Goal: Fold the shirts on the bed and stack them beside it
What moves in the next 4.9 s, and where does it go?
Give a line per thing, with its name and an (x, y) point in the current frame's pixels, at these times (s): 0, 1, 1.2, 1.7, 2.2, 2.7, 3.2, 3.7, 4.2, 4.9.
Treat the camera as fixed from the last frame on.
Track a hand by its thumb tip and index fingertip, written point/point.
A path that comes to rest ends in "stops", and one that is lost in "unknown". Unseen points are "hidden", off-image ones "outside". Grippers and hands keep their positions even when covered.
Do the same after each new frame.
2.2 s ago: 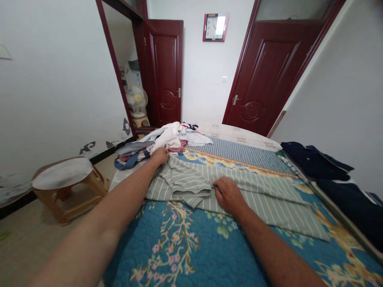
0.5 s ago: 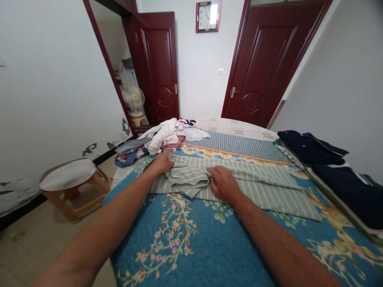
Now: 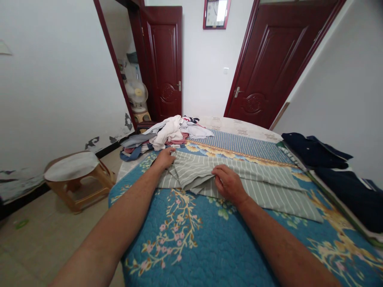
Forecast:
green striped polo shirt: (213, 177) (214, 177) (213, 176) (216, 176) (216, 174) (222, 173) (223, 174) (218, 175) (218, 176) (214, 176)
left hand: (174, 158)/(175, 151) (200, 178)/(196, 162) (199, 175)/(192, 160) (206, 169)/(204, 158) (206, 167)/(206, 157) (214, 172)/(213, 172) (211, 159)/(211, 159) (210, 168)/(202, 154) (207, 167)/(194, 153) (208, 168)/(195, 156)
right hand: (216, 178)/(209, 176) (218, 174)/(218, 167) (221, 171)/(226, 168) (228, 168)/(232, 164) (279, 182)/(273, 170) (294, 185)/(288, 181) (300, 184)/(294, 183) (235, 168)/(232, 162) (232, 168)/(238, 161) (285, 171)/(290, 165)

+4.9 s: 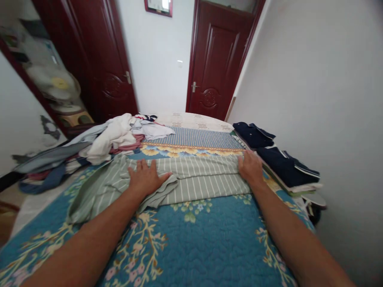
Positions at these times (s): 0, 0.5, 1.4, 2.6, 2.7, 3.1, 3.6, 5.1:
green striped polo shirt: (178, 179) (180, 180) (180, 179) (182, 177) (182, 176) (182, 176) (182, 176) (163, 180)
left hand: (170, 172)/(153, 161) (161, 168)/(142, 161) (165, 173)/(159, 161) stops
right hand: (238, 157)/(240, 151) (216, 168)/(218, 160) (204, 171)/(204, 160) (248, 163)/(250, 167) (248, 163)/(250, 167) (247, 165)/(247, 169) (247, 164)/(246, 167) (191, 170)/(193, 169)

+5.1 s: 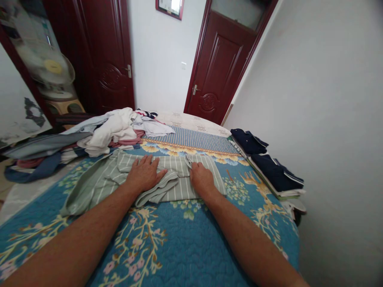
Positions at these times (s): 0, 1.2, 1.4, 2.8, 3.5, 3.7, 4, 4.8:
green striped polo shirt: (163, 177) (164, 176) (163, 175) (154, 177) (154, 177) (161, 178) (161, 178) (198, 177)
left hand: (165, 169)/(159, 160) (196, 195)/(198, 180) (196, 195)/(199, 181) (196, 200)/(194, 190) (196, 199)/(193, 191) (196, 201)/(192, 192) (196, 201)/(192, 191) (145, 155)/(145, 152)
right hand: (192, 170)/(193, 169) (198, 167)/(203, 159) (197, 160)/(203, 155) (209, 197)/(212, 181) (215, 167)/(214, 166) (215, 168)/(213, 173) (212, 167)/(212, 171) (242, 170)/(245, 168)

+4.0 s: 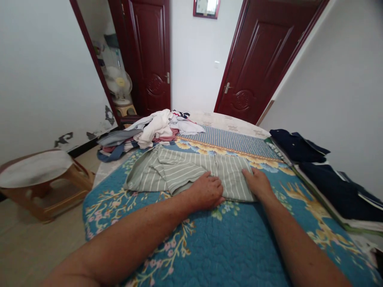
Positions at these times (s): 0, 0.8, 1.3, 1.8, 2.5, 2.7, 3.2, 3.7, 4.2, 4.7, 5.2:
green striped polo shirt: (191, 172) (227, 177) (222, 176) (226, 177) (223, 177) (225, 176) (227, 175) (213, 172) (211, 172) (211, 172) (219, 172)
left hand: (224, 201)/(220, 190) (179, 150)/(179, 147) (188, 160)/(183, 159) (188, 159)/(185, 153) (179, 148)/(179, 149) (180, 150)/(180, 150) (182, 152)/(182, 153) (182, 152)/(183, 153) (182, 152)/(183, 154) (181, 151)/(183, 152) (228, 181)/(233, 170)
right hand: (244, 169)/(244, 173) (283, 178)/(287, 176) (268, 175)/(266, 171) (261, 174)/(258, 171) (284, 179)/(286, 179) (286, 180)/(286, 186) (287, 170)/(287, 174) (242, 159)/(246, 157) (227, 180)/(225, 179) (220, 183)/(220, 183) (249, 163)/(241, 162)

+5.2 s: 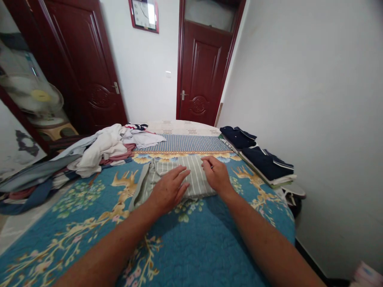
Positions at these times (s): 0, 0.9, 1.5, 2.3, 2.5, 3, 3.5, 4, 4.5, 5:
green striped polo shirt: (178, 179) (175, 181) (176, 182) (175, 180) (175, 180) (177, 180) (178, 180) (177, 180) (176, 180) (156, 183)
left hand: (188, 184)/(191, 172) (197, 175)/(194, 164) (191, 175)/(185, 165) (191, 176)/(186, 165) (192, 177)/(185, 166) (195, 189)/(185, 175) (192, 185)/(184, 175) (144, 179)/(140, 187) (146, 184)/(138, 188) (144, 185)/(138, 188)
right hand: (201, 163)/(197, 164) (194, 165)/(197, 161) (196, 161)/(199, 160) (200, 183)/(202, 171) (201, 188)/(203, 174) (200, 169)/(203, 164) (206, 161)/(205, 161) (205, 170)/(208, 177) (202, 166)/(203, 167) (158, 166)/(161, 164)

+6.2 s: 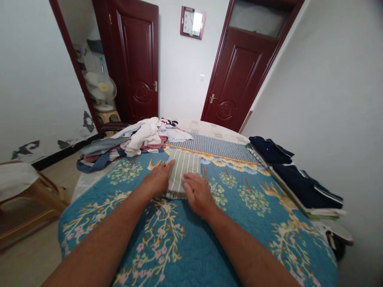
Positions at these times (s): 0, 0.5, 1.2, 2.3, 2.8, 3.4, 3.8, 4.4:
green striped polo shirt: (183, 175) (183, 174) (183, 174) (187, 163) (186, 175) (188, 175) (191, 176) (194, 176)
left hand: (165, 179)/(172, 162) (164, 174)/(171, 165) (174, 167)/(176, 161) (173, 160)/(185, 158) (174, 160)/(179, 163) (174, 166)/(168, 154) (173, 166)/(168, 156) (184, 174)/(182, 178)
right hand: (186, 184)/(181, 177) (192, 180)/(196, 166) (198, 173)/(200, 166) (192, 173)/(188, 158) (205, 168)/(199, 165) (210, 176)/(207, 175) (213, 176)/(210, 175) (210, 176)/(207, 172)

